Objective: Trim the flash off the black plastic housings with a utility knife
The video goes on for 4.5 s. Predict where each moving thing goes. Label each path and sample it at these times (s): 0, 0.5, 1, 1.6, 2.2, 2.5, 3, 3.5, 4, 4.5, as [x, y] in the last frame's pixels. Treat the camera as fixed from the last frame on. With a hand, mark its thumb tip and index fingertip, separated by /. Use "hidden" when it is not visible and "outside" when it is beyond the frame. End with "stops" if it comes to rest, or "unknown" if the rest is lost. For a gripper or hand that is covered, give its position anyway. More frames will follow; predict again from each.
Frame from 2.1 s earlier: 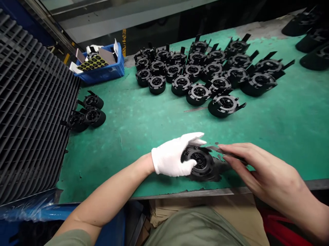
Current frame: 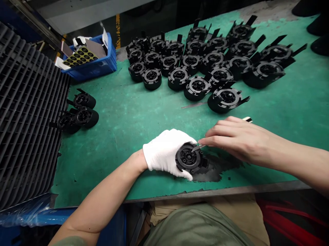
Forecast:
right hand: [216, 138]/[199, 146] [214, 137]/[198, 145] [212, 138]/[199, 145] [211, 137]/[198, 145] [208, 134]/[199, 144] [209, 131]/[198, 143] [208, 132]/[193, 147] [209, 135]/[199, 146] [225, 140]/[201, 148] [231, 155]/[205, 151]

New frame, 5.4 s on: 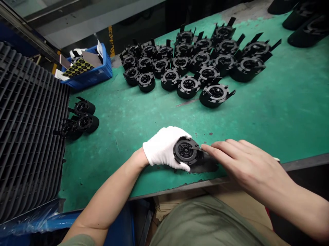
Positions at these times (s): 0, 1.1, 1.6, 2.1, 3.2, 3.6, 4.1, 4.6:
black round plastic housing: [186, 152] [187, 151] [187, 152] [186, 152] [187, 152] [185, 152] [187, 152] [188, 145]
left hand: [194, 177]/[189, 148] [197, 176]/[189, 149] [199, 176]/[191, 150] [198, 177]/[190, 149] [198, 177]/[189, 150] [198, 178]/[191, 148] [196, 177]/[191, 145] [200, 171]/[183, 145]
right hand: [224, 156]/[201, 145] [231, 154]/[204, 144] [236, 156]/[206, 147] [228, 151]/[205, 146] [233, 152]/[202, 146] [229, 147]/[205, 146] [223, 145]/[204, 144] [216, 155]/[207, 148]

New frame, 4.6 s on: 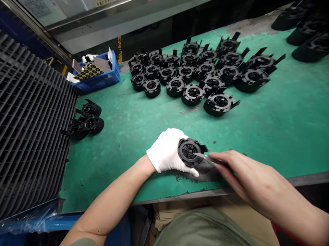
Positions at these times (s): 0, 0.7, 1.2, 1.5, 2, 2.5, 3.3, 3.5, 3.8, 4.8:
black round plastic housing: [190, 152] [190, 151] [189, 151] [189, 151] [188, 151] [188, 155] [186, 143] [188, 148] stops
utility knife: [207, 158] [204, 153] [204, 155] [202, 159] [210, 150] [202, 152] [215, 147] [209, 145] [202, 143] [203, 150]
left hand: [202, 180]/[186, 151] [202, 176]/[184, 149] [200, 175]/[183, 151] [203, 176]/[184, 153] [197, 182]/[181, 144] [197, 181]/[196, 142] [197, 169]/[180, 133] [199, 173]/[187, 134] [201, 175]/[191, 142] [203, 174]/[190, 145]
right hand: [219, 164]/[210, 156] [217, 161]/[211, 158] [231, 170]/[206, 160] [221, 169]/[206, 163] [215, 157]/[209, 150] [218, 154]/[201, 148] [223, 156]/[211, 147] [216, 151]/[208, 147] [214, 146]/[204, 143] [229, 157]/[210, 151]

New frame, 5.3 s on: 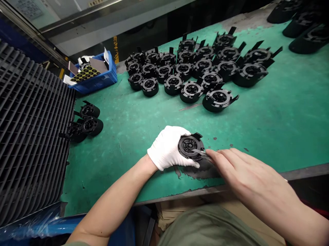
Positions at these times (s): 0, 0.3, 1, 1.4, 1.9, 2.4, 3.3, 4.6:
utility knife: [204, 154] [208, 147] [205, 147] [205, 149] [207, 153] [213, 150] [208, 147] [209, 157]
left hand: [205, 172]/[188, 143] [200, 184]/[182, 143] [202, 175]/[197, 134] [201, 174]/[196, 136] [204, 176]/[197, 138] [207, 177]/[189, 139] [212, 172]/[193, 150] [211, 174]/[186, 146]
right hand: [228, 161]/[208, 154] [220, 153]/[210, 148] [227, 150]/[208, 148] [227, 153]/[206, 149] [229, 156]/[207, 151] [222, 157]/[213, 149] [234, 154]/[210, 148] [227, 169]/[211, 158]

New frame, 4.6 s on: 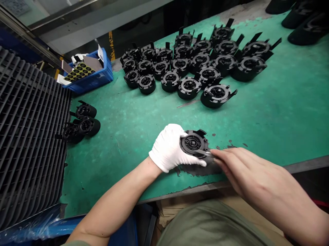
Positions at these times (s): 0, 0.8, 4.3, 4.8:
black round plastic housing: [194, 143] [195, 147] [193, 154] [192, 149]
utility knife: [208, 154] [207, 150] [217, 171] [216, 154]
left hand: [210, 170]/[185, 143] [213, 170]/[198, 142] [193, 195]/[198, 131] [198, 175]/[196, 126]
right hand: [225, 164]/[210, 154] [229, 165]/[207, 152] [206, 164]/[208, 179] unknown

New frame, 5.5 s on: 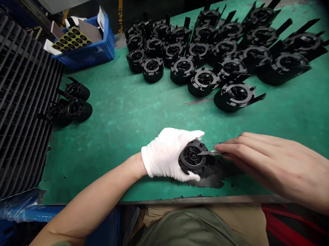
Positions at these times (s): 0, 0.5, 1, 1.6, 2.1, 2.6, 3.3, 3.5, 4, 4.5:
black round plastic housing: [193, 157] [193, 158] [193, 158] [194, 157] [195, 157] [203, 158] [202, 158] [202, 158] [200, 156] [194, 151]
utility knife: [214, 152] [212, 153] [212, 153] [230, 170] [227, 188] [242, 166] [220, 152] [220, 152] [223, 160] [242, 150]
left hand: [201, 186]/[206, 134] [200, 186]/[205, 136] [199, 186]/[204, 136] [200, 185]/[206, 134] [200, 180]/[206, 133] [194, 173]/[210, 136] [208, 190]/[207, 143] [208, 190]/[207, 143] [206, 184]/[206, 141] [202, 175]/[193, 134]
right hand: [231, 158]/[213, 152] [238, 157]/[209, 154] [241, 152]/[211, 155] [228, 171]/[211, 159] [225, 184]/[212, 185] [237, 163]/[232, 163] [242, 154]/[218, 154] [251, 154]/[220, 155] [250, 159]/[228, 162] [252, 158]/[235, 150]

